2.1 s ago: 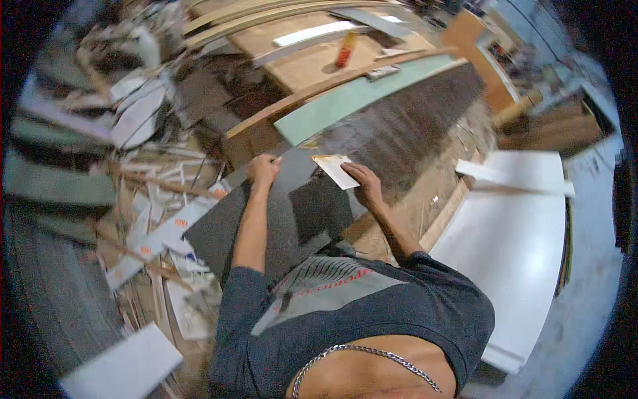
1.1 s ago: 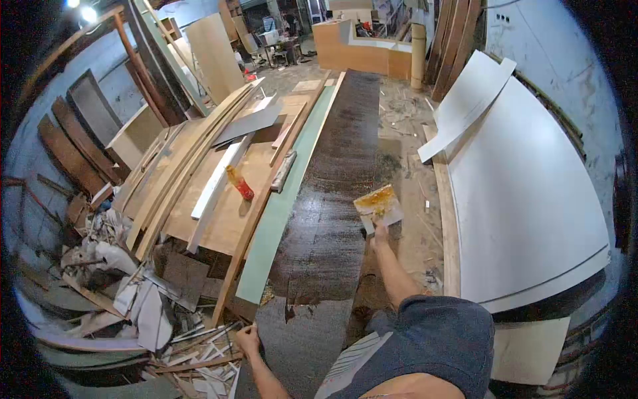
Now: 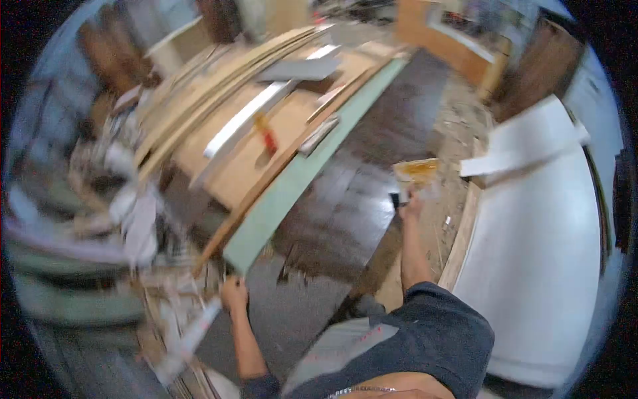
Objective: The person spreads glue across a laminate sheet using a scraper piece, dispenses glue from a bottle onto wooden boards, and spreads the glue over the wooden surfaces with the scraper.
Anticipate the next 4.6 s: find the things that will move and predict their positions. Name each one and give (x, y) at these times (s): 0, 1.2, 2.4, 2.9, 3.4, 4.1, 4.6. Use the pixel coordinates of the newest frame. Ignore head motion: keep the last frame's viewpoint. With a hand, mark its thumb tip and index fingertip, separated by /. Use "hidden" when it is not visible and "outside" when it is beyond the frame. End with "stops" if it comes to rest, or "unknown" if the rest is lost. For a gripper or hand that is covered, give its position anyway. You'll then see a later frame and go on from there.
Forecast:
glue-stained white square scraper: (416, 177) (258, 254) (377, 301) (251, 300) (246, 294) (251, 264) (278, 304)
left hand: (243, 278)/(237, 280) (227, 293)/(225, 295) (232, 293)/(229, 295) (224, 299)/(224, 300) stops
right hand: (410, 187)/(408, 185) (274, 252)/(267, 248) (394, 305)/(391, 302) (266, 300)/(252, 294) (260, 290)/(246, 286) (272, 264)/(261, 258) (292, 293)/(283, 295)

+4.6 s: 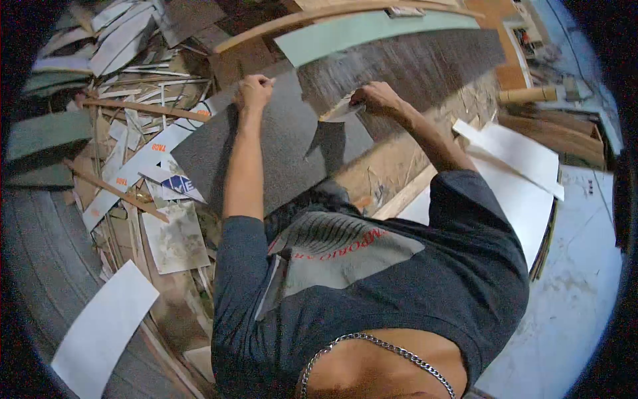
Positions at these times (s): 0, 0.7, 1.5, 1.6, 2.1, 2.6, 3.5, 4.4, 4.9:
glue-stained white square scraper: (340, 109) (398, 138) (300, 82) (301, 86) (319, 72) (300, 94) (391, 182) (306, 95) (294, 99)
left hand: (276, 81)/(270, 81) (283, 79)/(274, 80) (260, 89)/(252, 88) (261, 87)/(254, 86) (258, 87)/(252, 88) (257, 87)/(252, 87) (256, 94)/(246, 93) (259, 88)/(256, 85) (255, 87)/(253, 86)
right hand: (367, 104)/(353, 102) (413, 157)/(405, 143) (321, 87)/(309, 73) (320, 89)/(308, 75) (342, 82)/(331, 73) (324, 89)/(313, 85) (404, 191)/(399, 181) (326, 104)/(316, 88) (314, 105)/(301, 92)

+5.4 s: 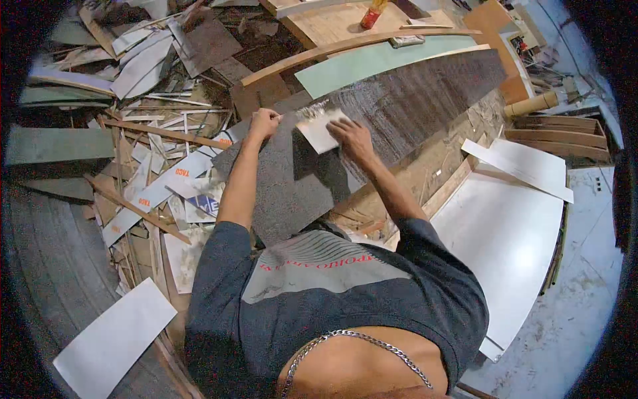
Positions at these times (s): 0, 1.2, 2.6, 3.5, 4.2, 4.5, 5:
glue-stained white square scraper: (322, 131) (342, 162) (449, 165) (497, 135) (441, 12) outside outside
left hand: (282, 119)/(278, 118) (284, 117)/(281, 116) (280, 108)/(272, 110) (391, 92)/(378, 85) (396, 22)/(370, 11) (392, 15)/(362, 2) (391, 8)/(375, 1)
right hand: (337, 136)/(328, 124) (365, 153)/(355, 152) (442, 172)/(444, 166) (494, 141)/(494, 138) (445, 25)/(442, 23) (421, 2)/(418, 1) (408, 3)/outside

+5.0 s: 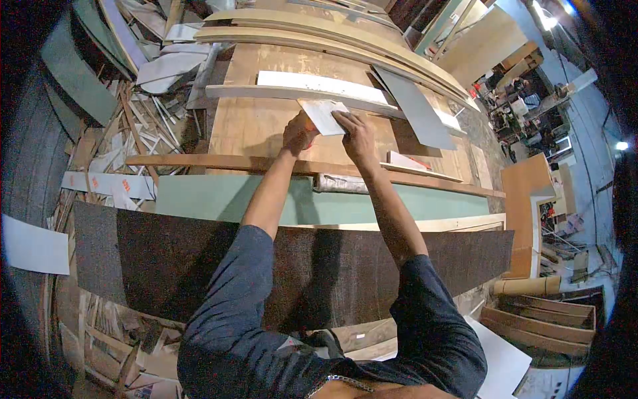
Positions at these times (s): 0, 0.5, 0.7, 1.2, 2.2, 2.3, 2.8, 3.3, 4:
glue-stained white square scraper: (324, 116) (389, 116) (399, 86) (355, 118) (473, 189) (482, 242) (465, 320) (474, 297) (485, 289)
long dark laminate sheet: (304, 277) (304, 277) (304, 277) (304, 277) (304, 277) (304, 277) (304, 277) (380, 259) (371, 262)
left hand: (327, 130)/(313, 111) (324, 131)/(307, 118) (326, 132)/(309, 118) (324, 131)/(310, 118) (329, 140)/(316, 119) (326, 143)/(317, 119) (147, 324)/(135, 333) (217, 336)/(217, 322) (202, 322)/(193, 313)
right hand: (348, 128)/(335, 111) (397, 130)/(388, 116) (408, 106)/(405, 95) (362, 133)/(361, 131) (465, 197)/(458, 191) (474, 247)/(468, 243) (464, 319)/(465, 313) (474, 299)/(468, 293) (485, 290)/(480, 284)

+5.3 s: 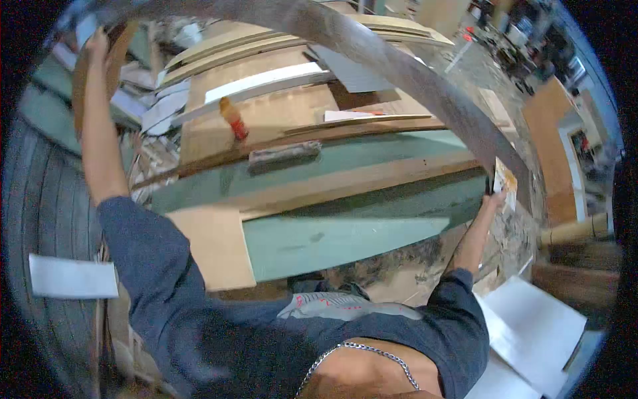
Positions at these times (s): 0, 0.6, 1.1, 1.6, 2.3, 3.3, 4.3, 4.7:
glue-stained white square scraper: (505, 184) (490, 121) (488, 77) (464, 76) (456, 113) (480, 201) (507, 268) (528, 233)
long dark laminate sheet: (324, 25) (308, 57) (304, 51) (308, 51) (282, 80) (531, 136) stops
glue bottle with red label: (233, 118) (233, 118) (233, 118) (233, 118) (233, 118) (234, 114) (476, 199) (508, 187)
left hand: (94, 48)/(95, 48) (141, 67)/(146, 68) (143, 76)/(147, 77) (156, 88)/(159, 87) (184, 117)/(185, 120) (247, 109)/(242, 110) (486, 208)/(480, 190) (511, 202)/(508, 182)
right hand: (507, 184)/(499, 181) (487, 119)/(490, 129) (485, 72)/(485, 80) (463, 74)/(466, 78) (455, 110)/(452, 109) (482, 209)/(479, 202) (503, 272)/(505, 273) (528, 239)/(526, 236)

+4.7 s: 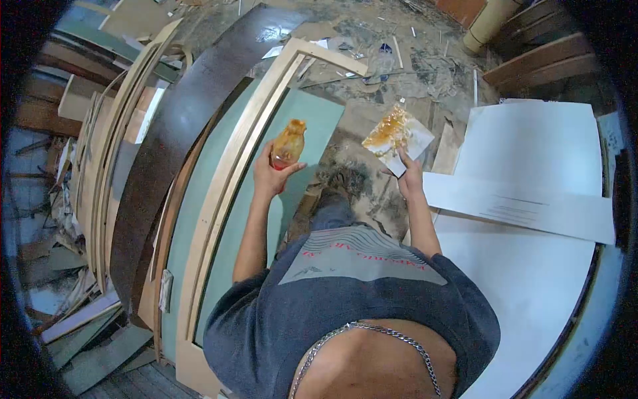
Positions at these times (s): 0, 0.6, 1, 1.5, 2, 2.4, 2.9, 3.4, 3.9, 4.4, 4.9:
glue-stained white square scraper: (398, 140) (355, 58) (337, 36) (347, 29) (353, 24) (355, 23) (348, 27) (359, 15) (368, 7) stops
glue bottle with red label: (287, 147) (269, 56) (272, 36) outside outside outside outside outside outside outside hidden
left hand: (304, 166)/(279, 143) (282, 65)/(280, 33) (285, 38)/(287, 14) outside outside outside outside outside outside outside unknown
right hand: (402, 151)/(399, 143) (363, 65)/(358, 62) (347, 36)/(340, 39) (354, 27)/(349, 31) (362, 23)/(355, 26) (365, 22)/(356, 24) (361, 27)/(351, 27) (371, 14)/(362, 17) (381, 8)/(369, 8) stops

